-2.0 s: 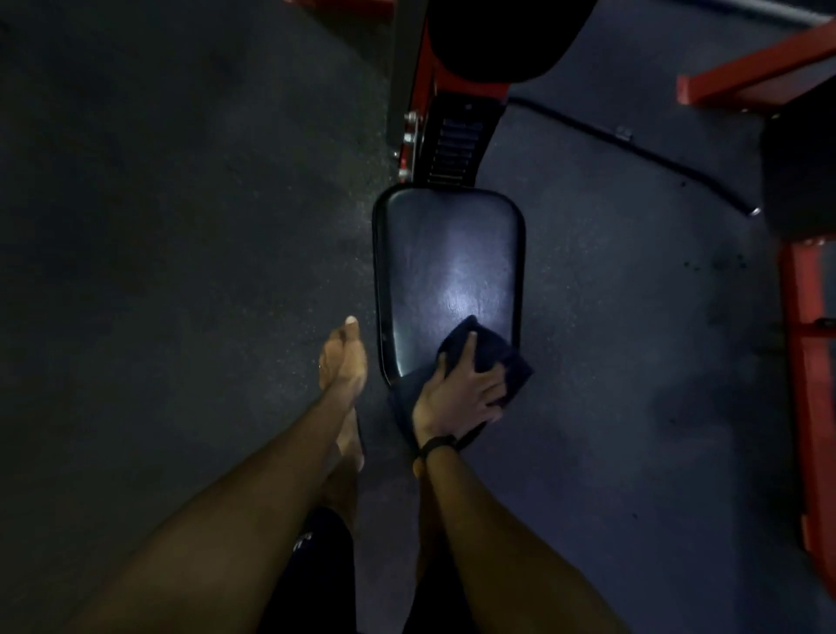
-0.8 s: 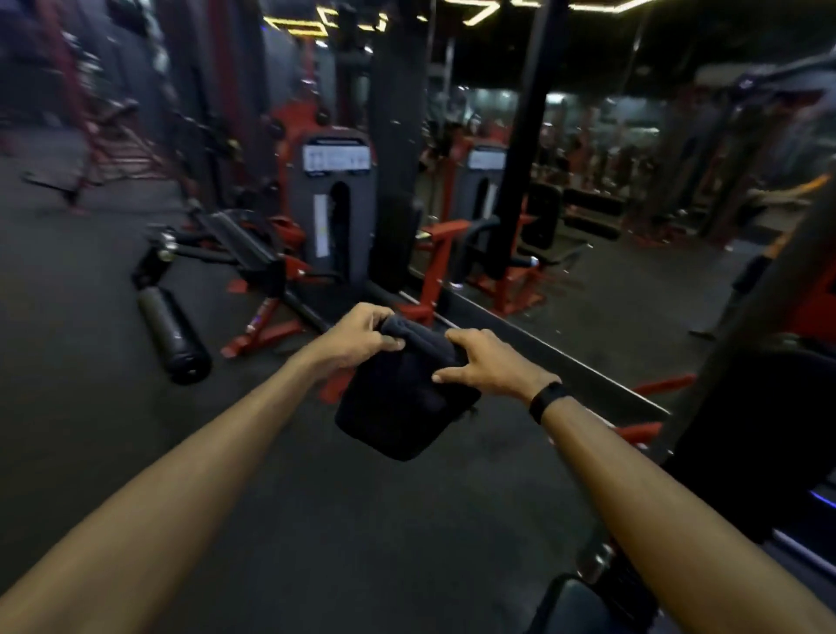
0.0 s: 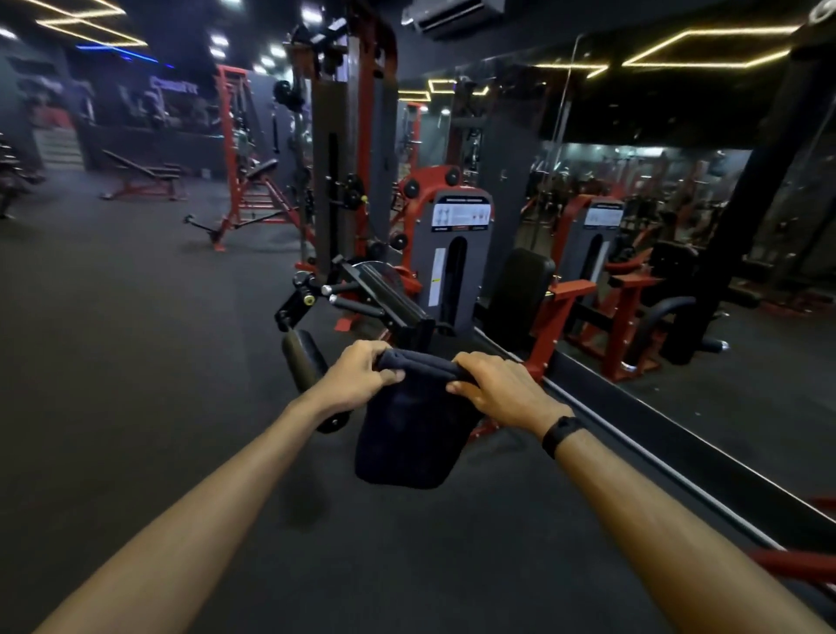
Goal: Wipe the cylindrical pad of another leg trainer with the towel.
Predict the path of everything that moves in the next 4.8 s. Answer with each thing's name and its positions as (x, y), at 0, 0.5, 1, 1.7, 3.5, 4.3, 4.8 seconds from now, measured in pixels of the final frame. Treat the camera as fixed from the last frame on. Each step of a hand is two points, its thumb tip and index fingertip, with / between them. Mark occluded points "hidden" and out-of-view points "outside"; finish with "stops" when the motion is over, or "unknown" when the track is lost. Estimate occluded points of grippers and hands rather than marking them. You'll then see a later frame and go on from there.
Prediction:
dark blue towel: (415, 418) (469, 360) (417, 350) (331, 368) stops
left hand: (402, 374)/(391, 374) (448, 333)/(444, 331) (396, 329)/(395, 329) (314, 359)/(312, 358) (304, 378)/(311, 401) (306, 392)/(316, 411) (310, 379)/(311, 393)
right hand: (448, 383)/(457, 374) (485, 329)/(490, 324) (430, 324)/(434, 321) (344, 351)/(345, 348) (317, 374)/(323, 367) (306, 377)/(317, 361) (313, 369)/(320, 357)

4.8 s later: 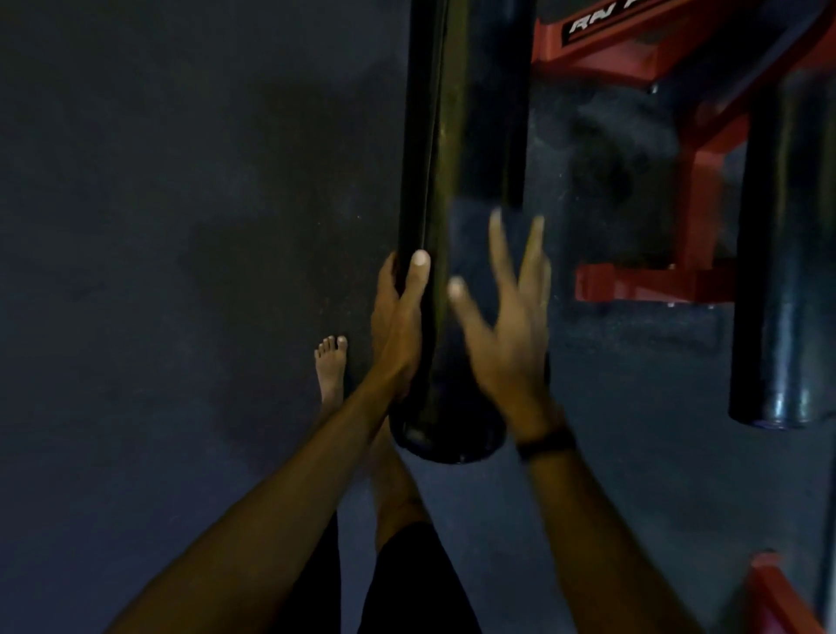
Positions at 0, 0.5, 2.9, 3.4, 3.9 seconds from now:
dark blue towel: (490, 294) (487, 317) (478, 286) (480, 271) (481, 257)
left hand: (430, 252)/(421, 258) (405, 251)/(406, 257) unknown
right hand: (445, 279)/(496, 209) (438, 303)/(477, 235) (421, 308)/(450, 234) unknown

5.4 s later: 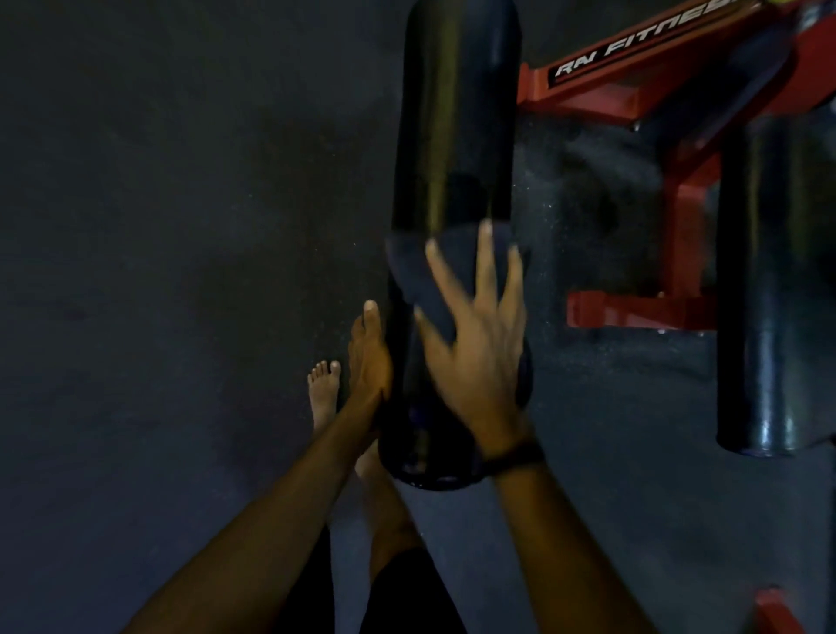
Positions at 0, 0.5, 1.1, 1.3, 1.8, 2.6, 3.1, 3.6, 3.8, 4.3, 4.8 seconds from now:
dark blue towel: (460, 316) (474, 325) (477, 288) (464, 306) (473, 241) (458, 426) (456, 412) (448, 354) (453, 399) (456, 429) (459, 424)
left hand: (378, 309)/(365, 310) (388, 310)/(366, 309) (366, 298)/(364, 308) (348, 300)/(349, 311) (366, 290)/(357, 296) (371, 299)/(355, 302) (388, 296)/(357, 295) (369, 306)/(356, 312) (407, 325)/(372, 307) (370, 307)/(356, 303) (382, 304)/(366, 307)
right hand: (415, 308)/(432, 241) (433, 313)/(460, 254) (445, 262)/(474, 203) (430, 297)/(460, 239) (440, 222)/(469, 162) (417, 428)/(444, 368) (411, 410)/(435, 351) (405, 356)/(423, 295) (413, 385)/(440, 323) (419, 425)/(441, 365) (419, 420)/(449, 361)

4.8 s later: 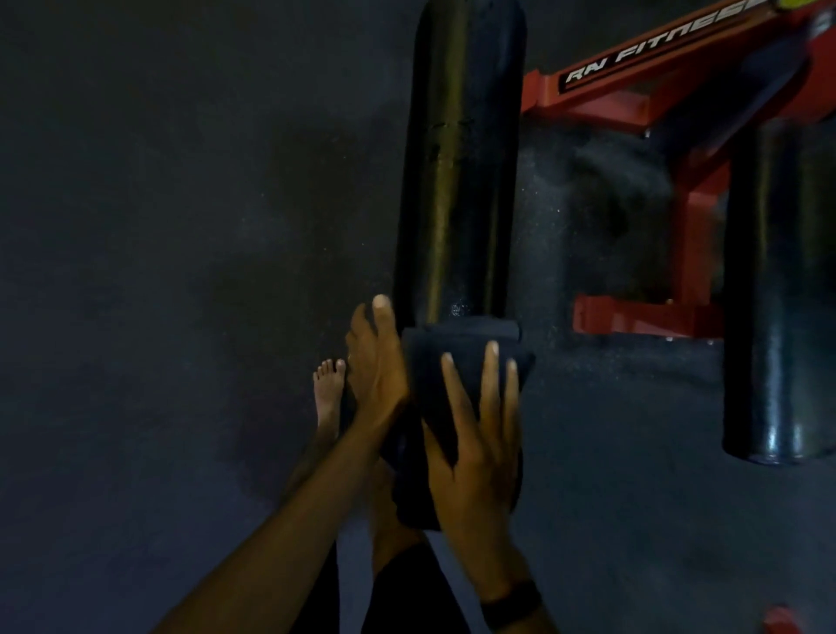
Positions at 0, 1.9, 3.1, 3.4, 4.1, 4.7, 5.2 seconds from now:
dark blue towel: (460, 416) (464, 360) (474, 350) (473, 282) (482, 50) (488, 141) (467, 199)
black cylindrical roller pad: (455, 238) (449, 237) (441, 240) (440, 238) (472, 183) (481, 139) (466, 161)
left hand: (386, 297)/(372, 302) (394, 322)/(374, 306) (333, 198)/(297, 170) (354, 82)/(327, 51) outside outside/(516, 42) (536, 13)/(508, 60)
right hand: (421, 411)/(451, 354) (425, 361)/(442, 305) (440, 335)/(489, 287) (465, 234)/(515, 208) outside (537, 94)/(524, 140) (527, 159)/(518, 208)

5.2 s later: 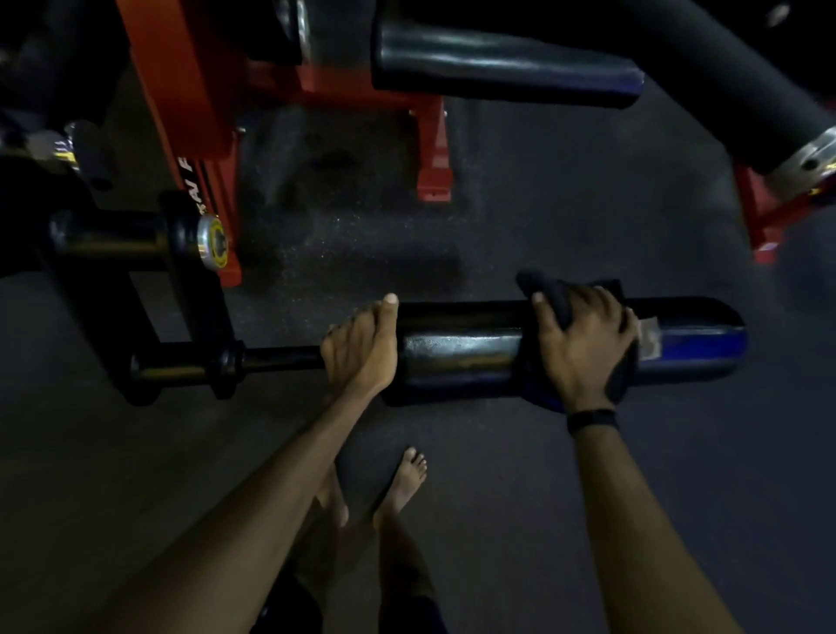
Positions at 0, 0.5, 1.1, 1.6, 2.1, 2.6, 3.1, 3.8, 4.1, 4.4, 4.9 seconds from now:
dark blue towel: (581, 342) (606, 345) (587, 349) (534, 355) (436, 361) (508, 359) (602, 349) (578, 351) (429, 368) (599, 348) (509, 361)
black cylindrical roller pad: (555, 348) (561, 348) (569, 352) (573, 351) (574, 351) (571, 353) (570, 353) (563, 353) stops
left hand: (383, 295)/(386, 311) (366, 290)/(386, 296) (386, 287)/(380, 319) (359, 274)/(394, 307) (354, 318)/(377, 328) (382, 322)/(387, 312) (397, 304)/(395, 310) (380, 295)/(386, 304) (362, 345)/(383, 358) (381, 293)/(392, 326) (367, 313)/(370, 299)
right hand: (544, 297)/(556, 296) (575, 311)/(591, 306) (552, 308)/(563, 301) (491, 330)/(503, 307) (371, 349)/(387, 312) (454, 325)/(462, 311) (586, 302)/(590, 303) (567, 303)/(581, 295) (368, 352)/(385, 313) (591, 305)/(604, 301) (476, 341)/(486, 306)

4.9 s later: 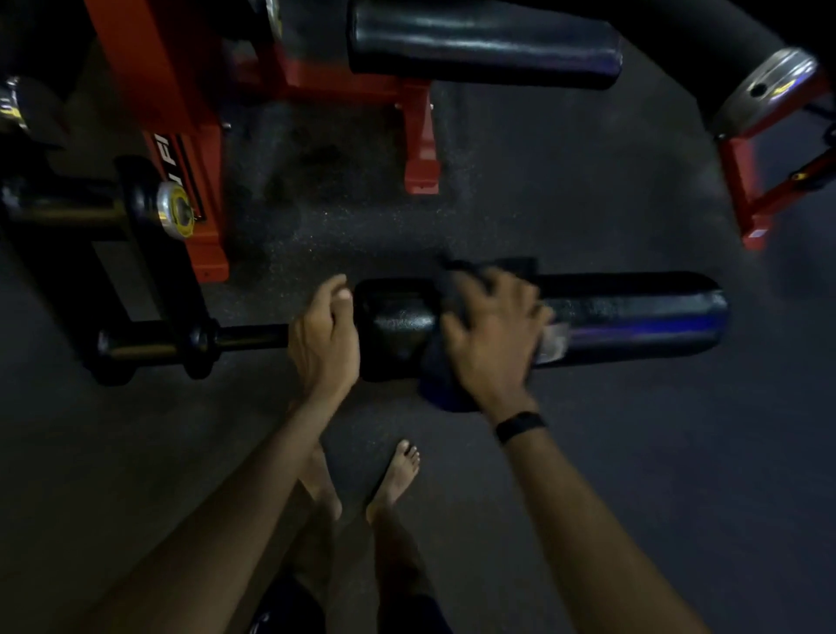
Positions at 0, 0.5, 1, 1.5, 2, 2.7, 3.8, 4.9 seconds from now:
dark blue towel: (486, 333) (411, 347) (539, 327) (585, 328) (408, 340) (400, 329) (567, 321) (426, 338)
left hand: (340, 287)/(345, 276) (368, 345)/(347, 323) (357, 285)/(365, 284) (366, 262)/(376, 286) (341, 313)/(347, 300) (328, 290)/(342, 293) (380, 275)/(382, 275) (326, 261)/(358, 269)
right hand: (451, 314)/(463, 280) (343, 317)/(361, 287) (500, 280)/(514, 270) (574, 292)/(585, 275) (364, 326)/(373, 287) (343, 292)/(359, 275) (556, 271)/(568, 269) (399, 327)/(408, 286)

